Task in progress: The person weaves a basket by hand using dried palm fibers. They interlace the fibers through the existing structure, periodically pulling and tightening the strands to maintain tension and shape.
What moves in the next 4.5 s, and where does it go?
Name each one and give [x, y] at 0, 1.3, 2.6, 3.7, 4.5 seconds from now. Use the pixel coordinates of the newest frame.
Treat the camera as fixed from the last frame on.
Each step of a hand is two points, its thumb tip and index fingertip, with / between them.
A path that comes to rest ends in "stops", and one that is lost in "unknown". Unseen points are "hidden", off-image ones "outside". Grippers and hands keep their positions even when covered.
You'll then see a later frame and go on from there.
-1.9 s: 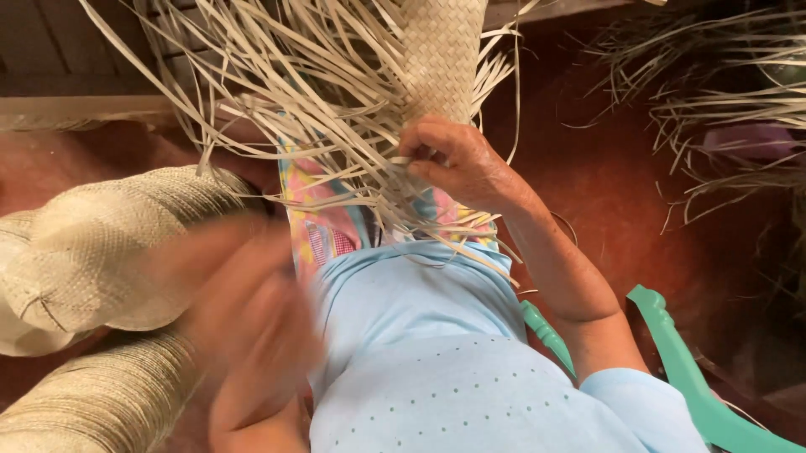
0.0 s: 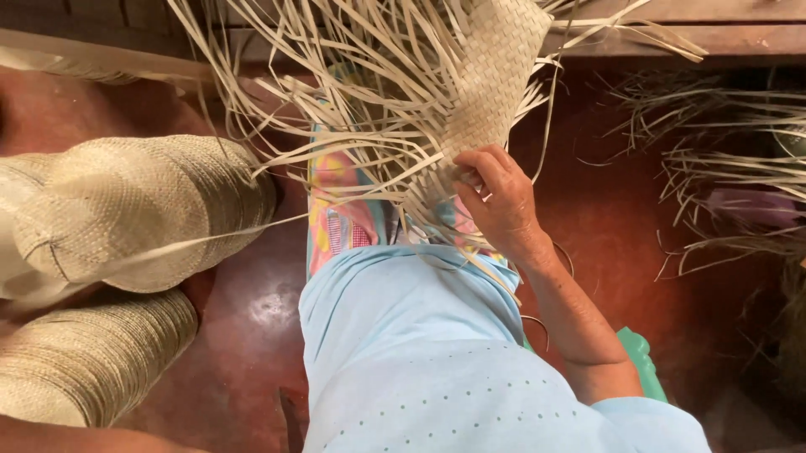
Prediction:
left hand: [336, 372]/[321, 347] [417, 183]/[414, 185] [419, 185]/[410, 188] [427, 178]/[423, 187] [436, 175]/[427, 186]
right hand: [457, 182]/[456, 161] [424, 155]/[420, 148] [408, 163]/[406, 160] [450, 216]/[450, 213] [434, 169]/[425, 155]

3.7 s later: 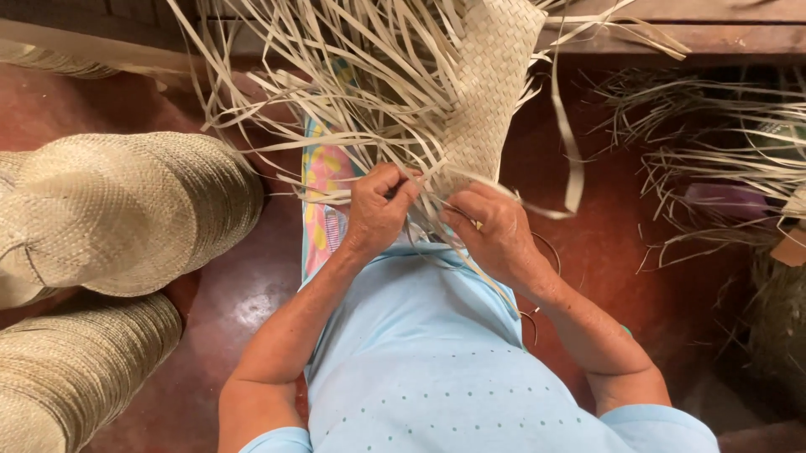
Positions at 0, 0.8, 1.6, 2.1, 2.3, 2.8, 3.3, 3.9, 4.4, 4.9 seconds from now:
left hand: [422, 178]/[418, 187] [431, 176]/[422, 186] [431, 176]/[420, 192] [435, 177]/[423, 189] [431, 173]/[416, 193] [436, 173]/[420, 193] [435, 169]/[425, 188] [442, 174]/[428, 185] [430, 171]/[424, 184] [438, 167]/[434, 178]
right hand: [445, 216]/[445, 213] [429, 169]/[420, 156] [446, 204]/[475, 211] [435, 178]/[455, 202] [431, 173]/[462, 182] [426, 149]/[441, 155] [461, 201]/[474, 190] [453, 174]/[467, 190] [449, 155]/[455, 158] [433, 153]/[444, 150]

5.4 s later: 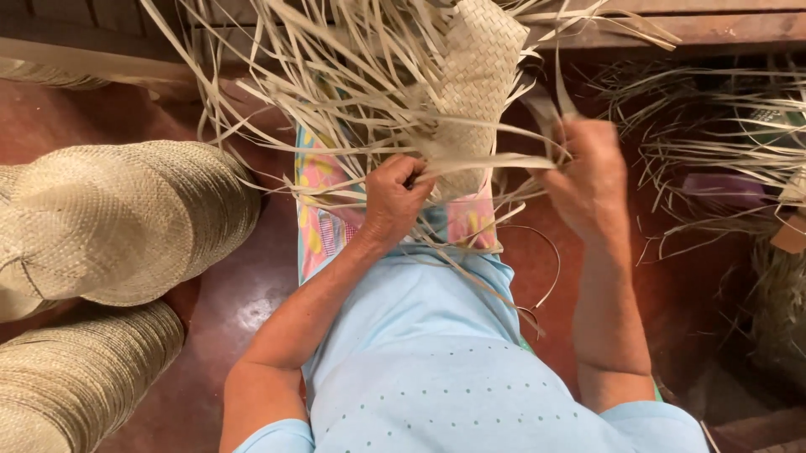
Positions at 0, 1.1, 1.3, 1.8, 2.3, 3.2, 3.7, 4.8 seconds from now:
left hand: [438, 170]/[424, 180] [439, 164]/[425, 160] [441, 166]/[427, 160] [358, 95]/[367, 108] [404, 171]/[397, 186] [438, 176]/[414, 177] [428, 172]/[398, 164] outside
right hand: [521, 170]/[559, 132] [603, 150]/[661, 138] [438, 262]/[448, 246] [455, 228]/[471, 236] [457, 235]/[462, 239] [445, 184]/[437, 171] [430, 163]/[426, 156] [424, 177]/[416, 170]

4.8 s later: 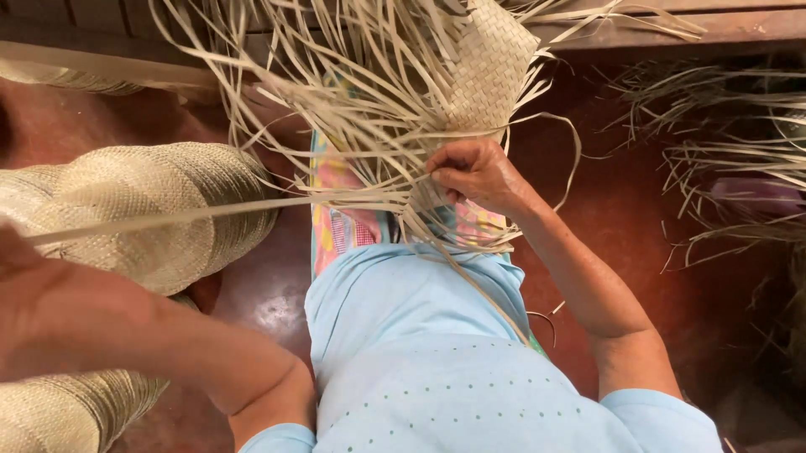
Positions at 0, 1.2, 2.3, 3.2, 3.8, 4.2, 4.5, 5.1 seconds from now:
left hand: outside/[9, 297] [411, 182]/[408, 189] [410, 187]/[411, 184] [423, 185]/[423, 188] [419, 183]/[413, 188] [423, 181]/[420, 187] [421, 178]/[418, 187] [428, 177]/[418, 194]
right hand: [433, 177]/[425, 170] [407, 181]/[406, 169] [407, 168]/[405, 169] [441, 215]/[458, 227] [428, 183]/[422, 196] [420, 181]/[420, 177] [430, 224]/[441, 219] [448, 213]/[459, 217]

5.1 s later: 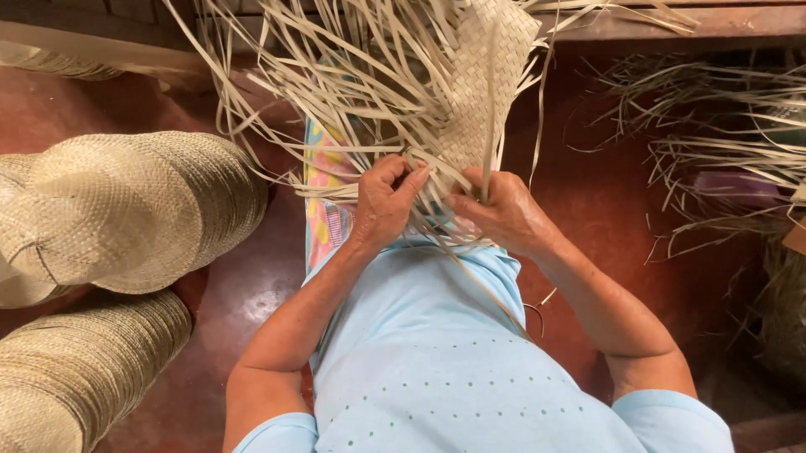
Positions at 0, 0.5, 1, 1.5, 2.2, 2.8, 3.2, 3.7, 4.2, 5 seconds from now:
partly woven palm basket with loose fibers: [461, 98] [462, 93] [459, 89] [461, 93] [463, 93] [458, 88] [460, 81] [463, 89] [456, 94] [448, 94]
left hand: [423, 171]/[414, 188] [422, 171]/[411, 191] [430, 168]/[412, 185] [427, 161]/[417, 184] [435, 164]/[425, 175] [426, 165]/[425, 171] [431, 172]/[427, 174] [431, 164]/[429, 173] [441, 159]/[431, 168] [298, 41]/[306, 59]
right hand: [444, 208]/[455, 212] [422, 167]/[429, 167] [422, 151]/[426, 146] [444, 207]/[458, 205] [453, 176]/[456, 193] [444, 159]/[451, 157] [433, 135]/[433, 130] [440, 163]/[449, 162] [565, 143]/[614, 102] [487, 228]/[477, 232]

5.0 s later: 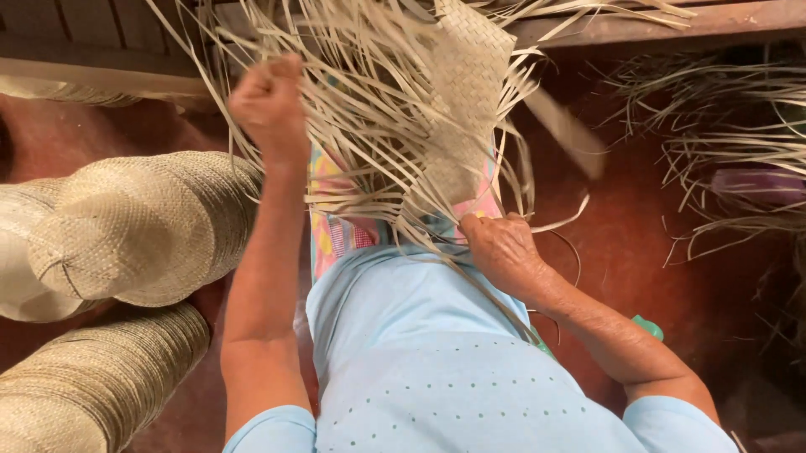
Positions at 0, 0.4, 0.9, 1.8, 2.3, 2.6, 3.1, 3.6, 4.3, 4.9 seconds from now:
left hand: [295, 63]/[304, 79] [406, 170]/[402, 185] [439, 173]/[405, 181] [412, 154]/[388, 158] [414, 157]/[421, 150] [34, 183]/[34, 158] [390, 178]/[364, 164] [406, 188]/[402, 189] [409, 191]/[411, 181] [404, 184]/[409, 181]
right hand: [488, 235]/[479, 239] [465, 234]/[469, 240] [511, 215]/[517, 192] [438, 178]/[429, 170] [438, 173]/[430, 169] [447, 178]/[436, 178] [514, 229]/[516, 216] [427, 207]/[448, 201] [406, 176]/[407, 177] [402, 173]/[410, 182]

